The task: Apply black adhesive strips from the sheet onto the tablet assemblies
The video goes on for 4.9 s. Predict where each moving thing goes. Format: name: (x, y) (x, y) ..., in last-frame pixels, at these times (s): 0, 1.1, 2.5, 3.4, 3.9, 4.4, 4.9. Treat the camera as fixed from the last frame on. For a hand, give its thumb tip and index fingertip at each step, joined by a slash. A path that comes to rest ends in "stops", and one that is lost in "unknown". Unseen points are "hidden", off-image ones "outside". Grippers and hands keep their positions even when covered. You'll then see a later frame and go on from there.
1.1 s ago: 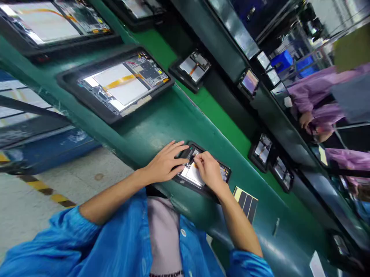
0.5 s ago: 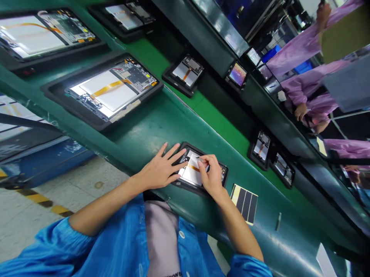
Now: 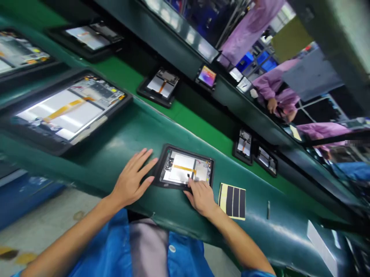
open tablet assembly in black tray: (185, 169) (214, 136) stops
open tablet assembly in black tray: (243, 145) (251, 149) (180, 185) stops
left hand: (151, 175)/(158, 159) (148, 171)/(155, 160) (162, 179)/(160, 180) (158, 192)/(165, 181) (158, 192)/(164, 183) (158, 194)/(164, 183) (159, 195)/(165, 184)
right hand: (186, 190)/(185, 177) (245, 154)/(257, 144) (171, 195)/(171, 179) (170, 197)/(169, 181) (169, 198)/(168, 181) (170, 199)/(171, 183) (172, 198)/(167, 181)

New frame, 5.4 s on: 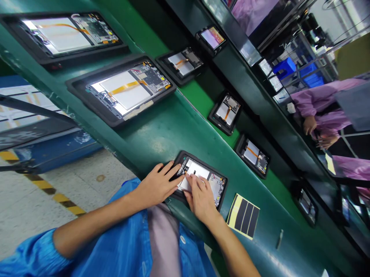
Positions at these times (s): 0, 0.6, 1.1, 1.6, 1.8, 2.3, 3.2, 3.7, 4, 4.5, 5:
left hand: (177, 185)/(184, 176) (177, 185)/(184, 176) (178, 186)/(185, 176) (178, 186)/(184, 176) (178, 186)/(185, 175) (177, 185)/(184, 175) (177, 170)/(184, 160) (178, 168)/(186, 156) (180, 168)/(191, 151) (184, 171)/(191, 152) (183, 172)/(190, 153)
right hand: (186, 191)/(190, 175) (180, 193)/(187, 174) (184, 193)/(190, 176) (184, 192)/(191, 177) (184, 193)/(190, 175) (185, 195)/(194, 175) (180, 197)/(184, 175) (184, 198)/(192, 176) stops

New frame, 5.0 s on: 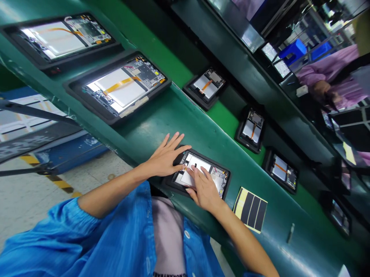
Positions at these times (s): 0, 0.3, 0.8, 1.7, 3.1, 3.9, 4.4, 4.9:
open tablet assembly in black tray: (199, 175) (199, 175) (191, 176) (181, 169) (214, 180) (282, 131) (287, 136) (287, 136)
open tablet assembly in black tray: (251, 129) (251, 129) (251, 129) (251, 129) (251, 129) (251, 129) (322, 161) (320, 161)
open tablet assembly in black tray: (206, 86) (206, 86) (206, 86) (206, 86) (227, 103) (190, 118) (176, 124) (172, 123)
left hand: (185, 167)/(191, 147) (186, 167)/(190, 147) (181, 162)/(184, 148) (176, 179)/(185, 171) (221, 123)/(220, 119) (160, 132)/(163, 136) (170, 154)/(166, 150) unknown
right hand: (186, 189)/(194, 170) (188, 188)/(194, 170) (188, 177)/(186, 178) (188, 167)/(187, 170) (197, 200)/(195, 195) (238, 142)/(241, 135) (263, 168)/(263, 164) (269, 169)/(268, 167)

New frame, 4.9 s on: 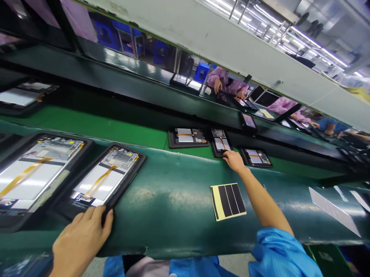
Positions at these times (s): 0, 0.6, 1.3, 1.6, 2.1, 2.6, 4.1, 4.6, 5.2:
open tablet assembly in black tray: (220, 142) (192, 173) (177, 191) (176, 199) (178, 201) (179, 200) (180, 200) (180, 199) (182, 197)
right hand: (224, 157)/(223, 156) (179, 193)/(178, 189) (211, 197)/(217, 180) (194, 203)/(190, 189) (162, 221)/(160, 203) (163, 218)/(160, 201) (163, 217)/(160, 202) (162, 205)/(161, 205) (163, 206)/(158, 207)

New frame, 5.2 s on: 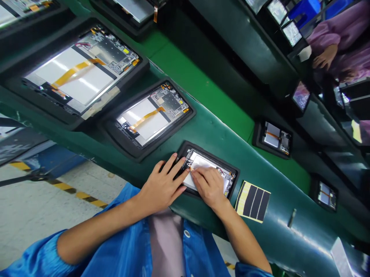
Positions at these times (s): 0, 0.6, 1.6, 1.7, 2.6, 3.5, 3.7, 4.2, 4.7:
left hand: (185, 185)/(189, 170) (186, 186)/(189, 170) (185, 185)/(189, 170) (185, 185)/(189, 170) (183, 185)/(188, 172) (184, 186)/(188, 172) (183, 186)/(188, 171) (183, 187)/(187, 173) (179, 181)/(186, 170)
right hand: (195, 176)/(190, 173) (195, 175)/(190, 173) (191, 179)/(187, 171) (191, 179)/(188, 171) (194, 179)/(191, 170) (191, 183)/(188, 171) (189, 184)/(187, 171) (195, 182)/(190, 170) (193, 182)/(189, 171)

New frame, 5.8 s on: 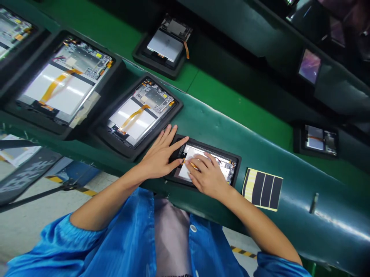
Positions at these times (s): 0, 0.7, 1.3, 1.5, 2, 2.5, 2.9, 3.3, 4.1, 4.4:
open tablet assembly in black tray: (205, 165) (205, 165) (204, 165) (204, 164) (204, 165) (203, 166) (195, 163) stops
left hand: (180, 158)/(188, 137) (183, 159)/(188, 137) (183, 159)/(188, 137) (183, 159)/(188, 137) (183, 157)/(188, 137) (183, 158)/(187, 137) (216, 181)/(232, 170) (241, 201)/(246, 185) (238, 202)/(243, 186) (238, 202)/(242, 186)
right hand: (189, 174)/(184, 164) (190, 174)/(184, 164) (190, 174)/(184, 164) (190, 174)/(184, 163) (210, 179)/(205, 170) (224, 183)/(222, 173) (264, 189)/(260, 185) (256, 172)/(251, 170) (253, 171)/(247, 167) (253, 171)/(249, 170)

